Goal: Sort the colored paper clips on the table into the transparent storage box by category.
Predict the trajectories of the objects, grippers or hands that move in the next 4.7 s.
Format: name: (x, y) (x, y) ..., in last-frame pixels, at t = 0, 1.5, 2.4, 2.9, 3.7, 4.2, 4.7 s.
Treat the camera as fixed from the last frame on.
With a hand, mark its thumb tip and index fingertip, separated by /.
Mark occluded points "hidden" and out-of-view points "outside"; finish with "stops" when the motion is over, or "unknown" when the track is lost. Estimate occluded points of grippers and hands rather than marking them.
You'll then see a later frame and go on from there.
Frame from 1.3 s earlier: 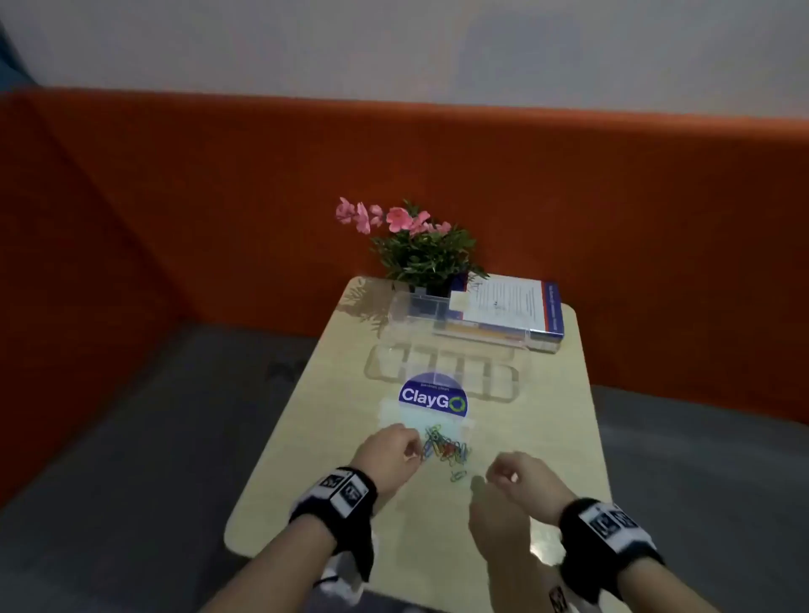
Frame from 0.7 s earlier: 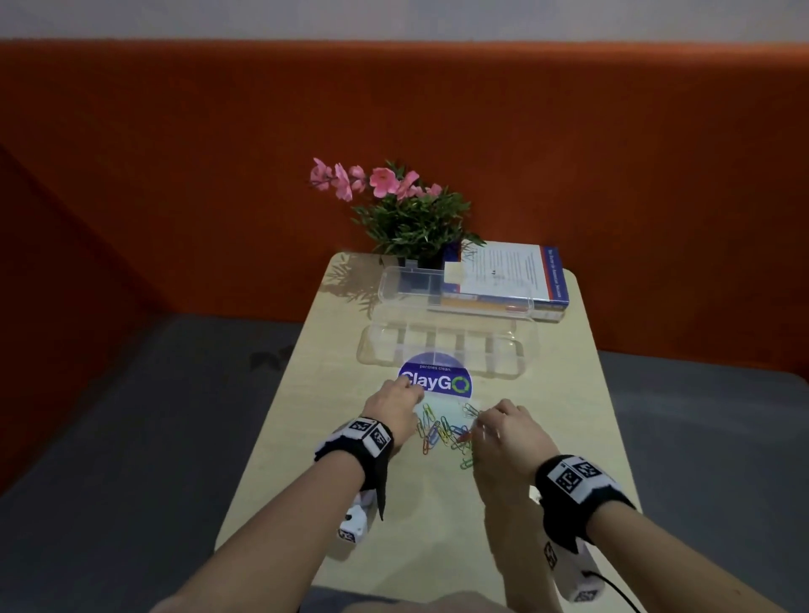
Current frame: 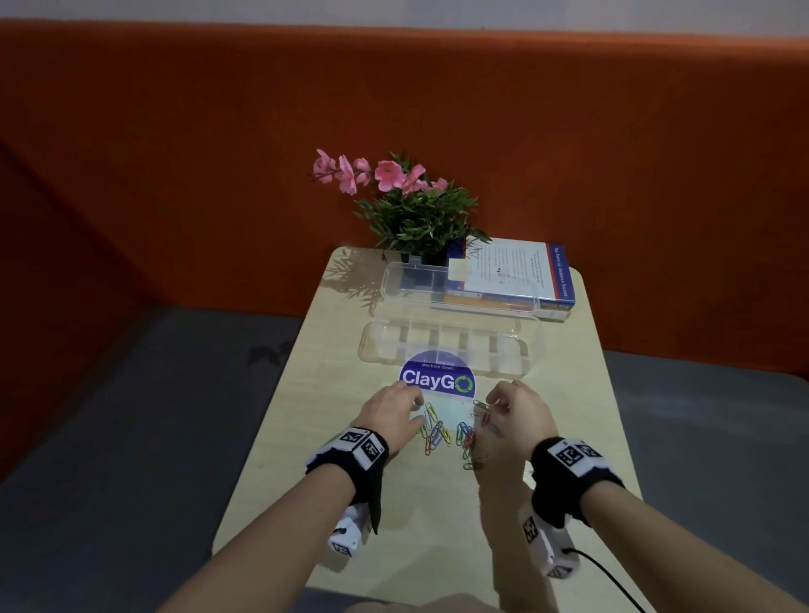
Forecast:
left hand: (424, 412)/(420, 400) (449, 437)/(448, 425) (433, 441)/(439, 425) (441, 441)/(431, 434) (408, 419)/(418, 414) (438, 444)/(438, 434) (430, 447)/(425, 441)
right hand: (494, 409)/(489, 404) (486, 422)/(508, 442) (500, 445)/(499, 448) (494, 448)/(502, 442) (509, 423)/(507, 439) (477, 448)/(460, 446) (495, 454)/(491, 453)

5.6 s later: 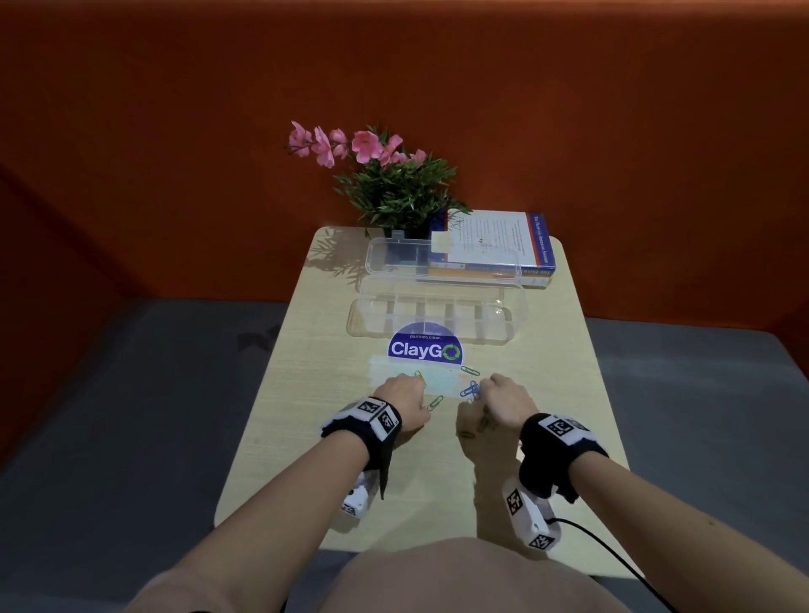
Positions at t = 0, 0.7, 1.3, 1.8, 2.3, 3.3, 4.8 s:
bunch of white paper clips: hidden (486, 372) (396, 290) (388, 299) (380, 307) stops
left hand: (419, 405)/(413, 399) (382, 284)/(385, 294) (327, 312)/(341, 310) (380, 378)/(389, 377) (400, 383)/(402, 378) (380, 375)/(393, 379) (372, 383)/(370, 389)
right hand: (486, 388)/(487, 399) (475, 357)/(470, 361) (397, 280)/(392, 278) (437, 344)/(427, 346) (433, 380)/(422, 380) (491, 383)/(498, 387) (502, 433)/(500, 426)

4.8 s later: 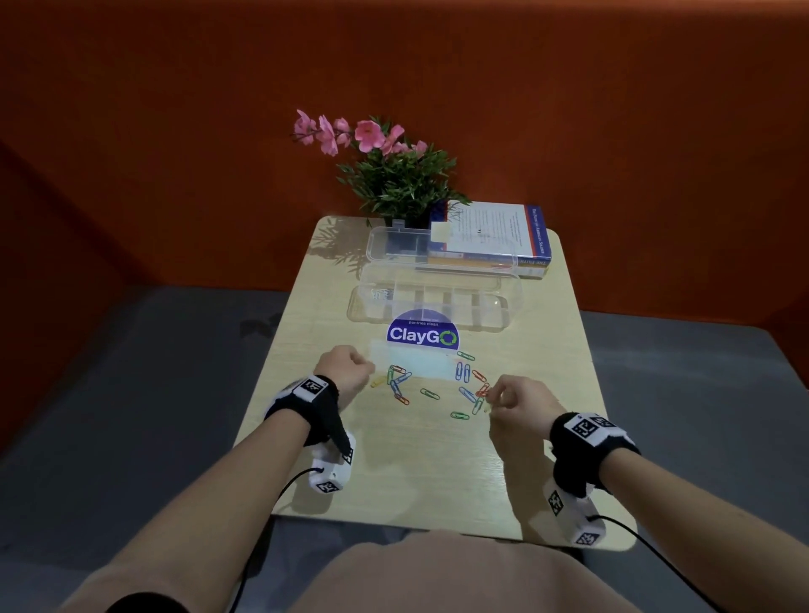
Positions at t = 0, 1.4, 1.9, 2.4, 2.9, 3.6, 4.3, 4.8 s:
bunch of yellow paper clips: (488, 402) (497, 361) (437, 279) (406, 295) stops
left hand: (371, 365)/(369, 371) (407, 278)/(416, 283) (363, 268)/(374, 274) (387, 354)/(390, 355) (394, 376)/(380, 371) (385, 361)/(391, 355) (406, 353)/(416, 363) (464, 411)/(458, 401)
right hand: (495, 414)/(493, 407) (492, 346)/(483, 342) (440, 264)/(431, 275) (429, 299)/(421, 304) (428, 391)/(428, 385) (442, 399)/(449, 390) (496, 362)/(489, 357) (467, 356)/(468, 352)

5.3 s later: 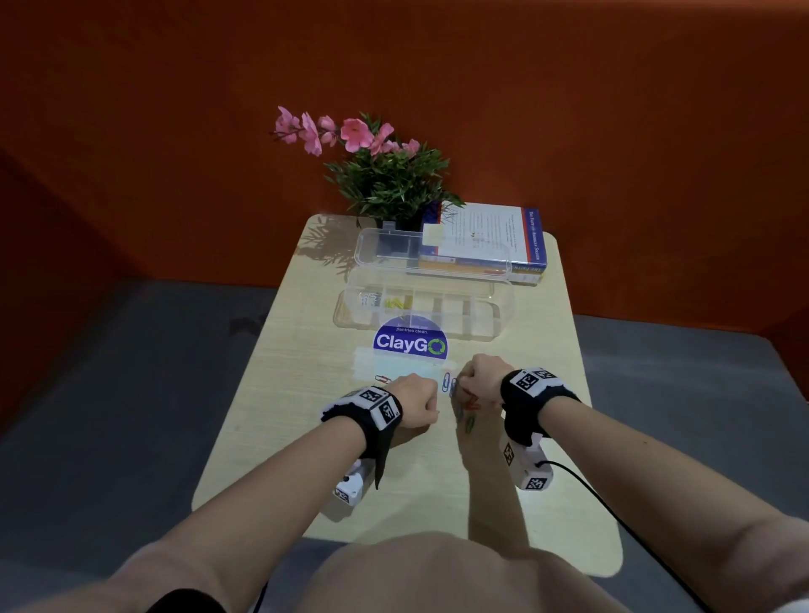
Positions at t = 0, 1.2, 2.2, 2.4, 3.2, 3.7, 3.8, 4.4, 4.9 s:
left hand: (433, 409)/(428, 406) (417, 309)/(427, 314) (351, 321)/(366, 328) (355, 332)/(368, 339) (389, 396)/(385, 388) (390, 379)/(400, 367) (386, 372)/(399, 366) (378, 366)/(366, 380) (370, 407)/(372, 402)
right hand: (465, 378)/(469, 392) (478, 418)/(482, 425) (447, 279)/(441, 281) (440, 274)/(440, 282) (446, 381)/(449, 385) (449, 385)/(443, 385) (439, 377)/(438, 375) (458, 411)/(465, 415) (454, 404)/(455, 415)

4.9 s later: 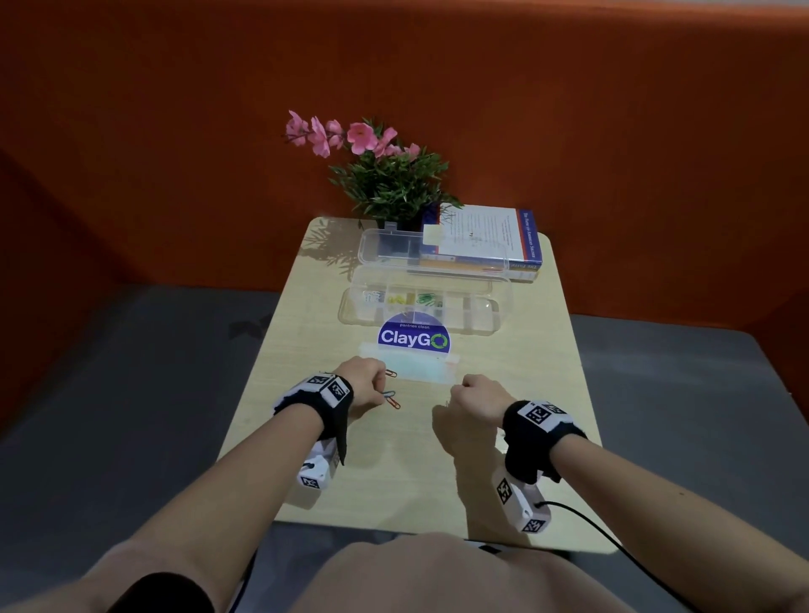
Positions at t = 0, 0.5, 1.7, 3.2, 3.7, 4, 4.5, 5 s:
red paper clip: (389, 373) (389, 373) (389, 373) hidden hidden hidden (485, 296) hidden
bunch of red paper clips: (474, 384) (474, 384) (474, 384) hidden (490, 375) (509, 296) (488, 304) (488, 304)
left hand: (377, 399)/(379, 393) (409, 335)/(398, 350) (398, 282)/(411, 291) (385, 378)/(398, 381) (389, 379)/(404, 375) (394, 358)/(406, 357) (479, 294)/(483, 286) (400, 380)/(389, 371)
right hand: (459, 393)/(460, 403) (494, 367)/(508, 371) (476, 271)/(472, 272) (482, 383)/(476, 388) (497, 374)/(491, 368) (509, 293)/(507, 287) (543, 330)/(520, 318) (534, 375)/(516, 366)

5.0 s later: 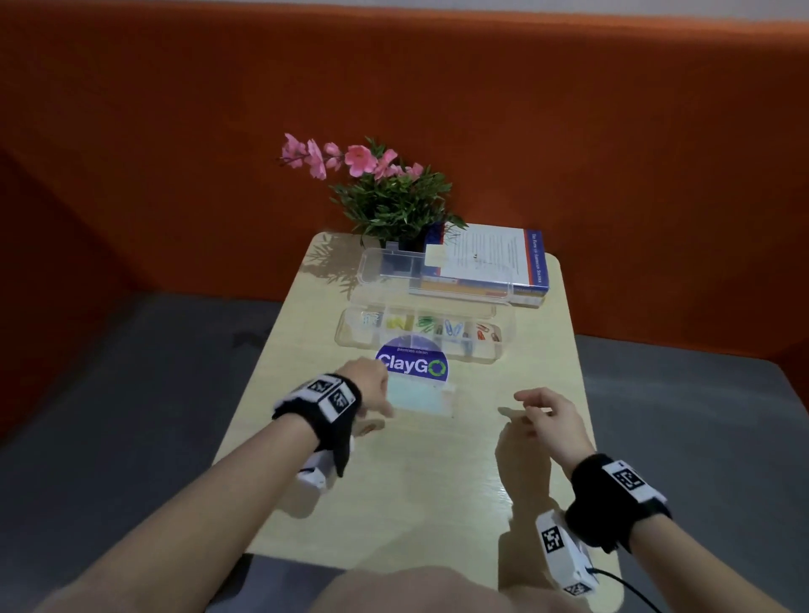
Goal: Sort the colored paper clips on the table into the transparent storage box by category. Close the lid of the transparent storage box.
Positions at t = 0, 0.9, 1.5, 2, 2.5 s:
transparent storage box lid: (435, 276) (435, 276) (434, 273) (438, 293) (440, 324)
left hand: (390, 412)/(380, 402) (492, 318)/(496, 325) (385, 273)/(361, 274) (369, 260)/(362, 273) (399, 338)/(389, 284)
right hand: (533, 412)/(514, 402) (548, 393)/(530, 385) (500, 273)/(507, 283) (523, 290)/(513, 291) (485, 347)/(503, 297)

